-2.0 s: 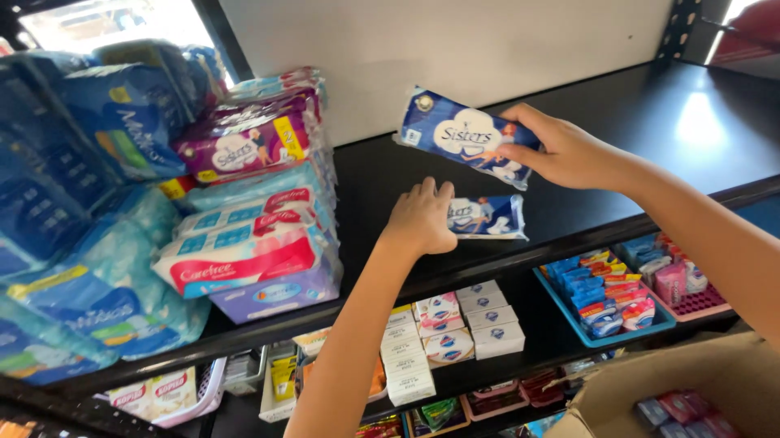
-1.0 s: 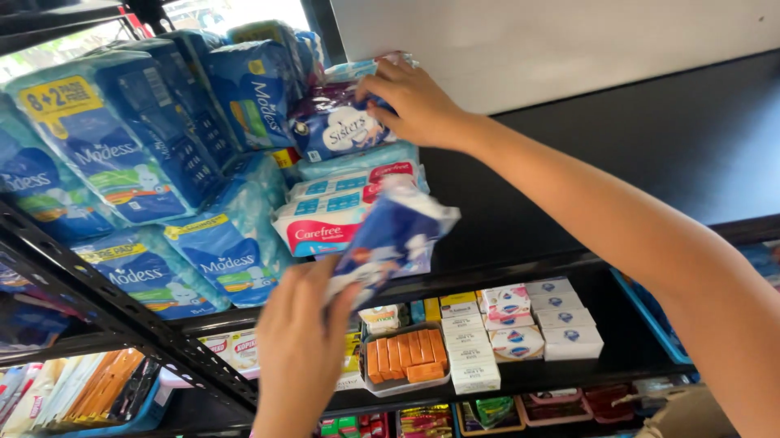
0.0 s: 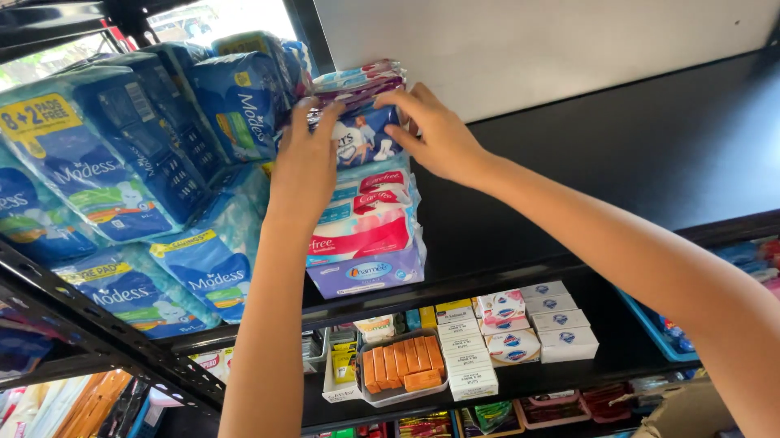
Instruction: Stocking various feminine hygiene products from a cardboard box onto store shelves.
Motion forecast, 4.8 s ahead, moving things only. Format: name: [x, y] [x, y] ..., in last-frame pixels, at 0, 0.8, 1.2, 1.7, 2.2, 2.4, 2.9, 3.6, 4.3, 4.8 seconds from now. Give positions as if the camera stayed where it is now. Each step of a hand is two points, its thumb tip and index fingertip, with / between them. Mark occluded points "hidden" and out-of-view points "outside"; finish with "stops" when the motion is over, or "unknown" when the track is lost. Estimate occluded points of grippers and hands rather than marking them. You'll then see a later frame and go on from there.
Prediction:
left hand: [333, 145]/[337, 105] [384, 206]/[373, 153] [575, 404]/[586, 374] outside outside outside outside outside outside unknown
right hand: [387, 133]/[378, 97] [453, 165]/[451, 123] [652, 363]/[641, 349] outside outside outside outside outside outside outside

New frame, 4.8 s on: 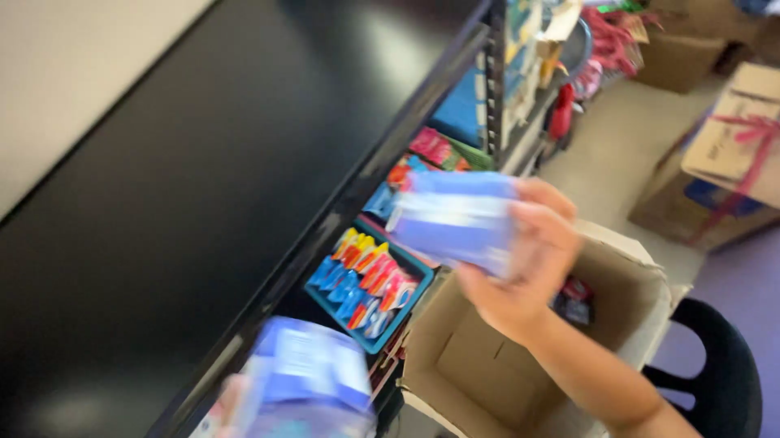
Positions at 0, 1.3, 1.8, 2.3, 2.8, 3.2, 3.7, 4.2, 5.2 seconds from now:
small blue pantyliner pack: [453, 221] hidden hidden hidden hidden hidden [138, 194] stops
small blue pantyliner pack: [493, 281] [493, 281] [493, 281] [522, 278] [512, 330] [496, 326] [338, 401] [144, 286] hidden
small blue pantyliner pack: [513, 291] [513, 291] [550, 284] [547, 300] [539, 307] [519, 299] [447, 197] [214, 215] hidden
right hand: [460, 251]/[527, 208] [522, 338]/[522, 331] [554, 297]/[554, 282] [555, 311]/[559, 294] [539, 303]/[558, 289] [531, 292]/[531, 291] [478, 226]/[479, 176] [207, 251]/[142, 227] [534, 284]/[528, 277]

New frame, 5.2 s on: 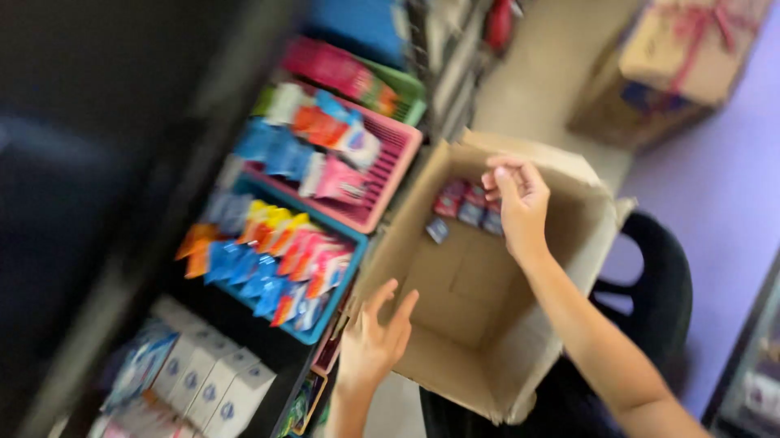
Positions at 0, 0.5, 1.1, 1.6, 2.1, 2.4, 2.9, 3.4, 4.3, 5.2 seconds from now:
small blue pantyliner pack: [436, 229] [436, 229] [481, 149] [472, 204] [486, 254] hidden outside outside hidden hidden
small blue pantyliner pack: [470, 213] [470, 213] [499, 135] [493, 184] [518, 203] hidden hidden outside hidden hidden
small blue pantyliner pack: [492, 223] [492, 223] [492, 223] [492, 223] [492, 223] [492, 223] [492, 223] [492, 223] [492, 223] [530, 168]
left hand: [402, 315]/[412, 294] [449, 245]/[447, 230] [453, 188]/[467, 169] [461, 239]/[450, 215] [447, 280]/[442, 254] [419, 314]/[360, 247] outside outside [427, 299]/[427, 280] [483, 234]/[478, 217]
right hand: [502, 171]/[495, 165] [483, 199]/[481, 195] [493, 166]/[491, 146] [485, 209]/[491, 195] [502, 220]/[485, 207] [489, 206]/[452, 147] [150, 187]/outside [57, 142]/outside [488, 259]/[488, 257] [523, 182]/[526, 168]

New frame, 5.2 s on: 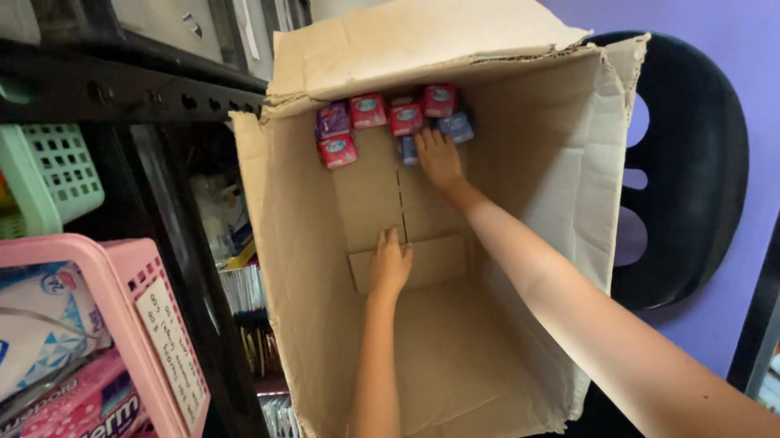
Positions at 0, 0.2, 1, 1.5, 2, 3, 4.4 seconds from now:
small blue pantyliner pack: [413, 148] [398, 201] [383, 267] outside hidden hidden hidden
small blue pantyliner pack: [456, 128] [456, 128] [431, 192] [356, 325] hidden hidden hidden
small red pantyliner pack: [440, 100] [440, 100] [440, 100] [440, 100] [440, 100] hidden [448, 166]
left hand: [409, 247]/[392, 227] [412, 242]/[378, 219] [396, 265]/[379, 264] outside/[314, 404] unknown
right hand: [424, 152]/[419, 133] [414, 200]/[403, 175] [430, 202]/[441, 173] [377, 292]/[372, 299] unknown

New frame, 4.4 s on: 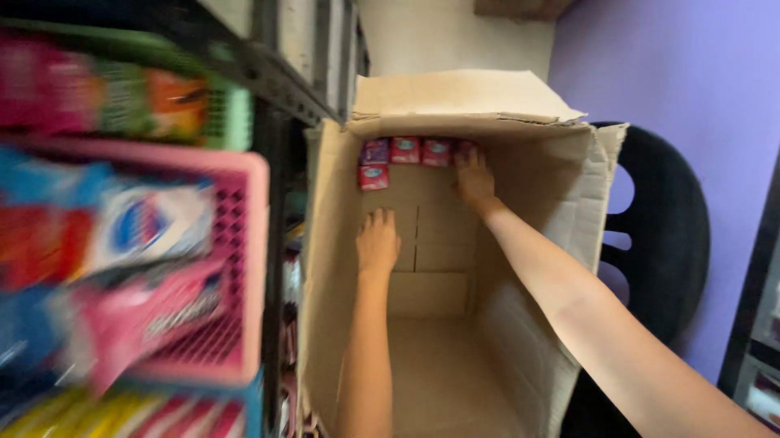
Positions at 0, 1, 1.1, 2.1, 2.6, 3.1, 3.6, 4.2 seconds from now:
small red pantyliner pack: [373, 176] [367, 199] [358, 210] hidden hidden hidden hidden hidden
small red pantyliner pack: [466, 153] [430, 186] [430, 186] hidden hidden hidden hidden hidden
left hand: [396, 234]/[389, 211] [385, 215]/[378, 191] [408, 270]/[394, 247] unknown
right hand: [456, 186]/[456, 153] [430, 189]/[435, 170] [427, 191]/[439, 174] unknown

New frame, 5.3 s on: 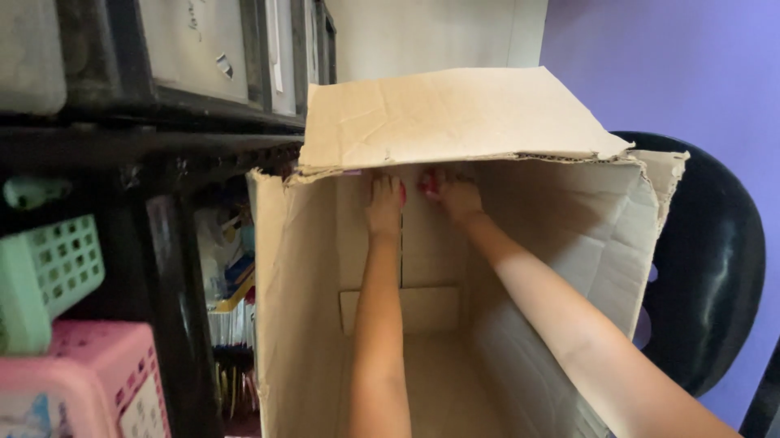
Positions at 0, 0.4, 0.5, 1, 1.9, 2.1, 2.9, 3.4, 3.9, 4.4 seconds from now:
small red pantyliner pack: [395, 192] [390, 374] [376, 426] hidden hidden hidden hidden hidden hidden hidden
small red pantyliner pack: [431, 185] [412, 359] outside hidden hidden hidden hidden hidden hidden hidden
small purple and pink pantyliner pack: [353, 173] [353, 173] [353, 173] [353, 173] [353, 173] [353, 173] [353, 173] [353, 173] [357, 156] [350, 342]
left hand: [395, 207]/[389, 175] [401, 323]/[385, 314] [387, 349]/[371, 338] unknown
right hand: [428, 195]/[441, 173] [411, 293]/[421, 277] [401, 316]/[409, 301] unknown

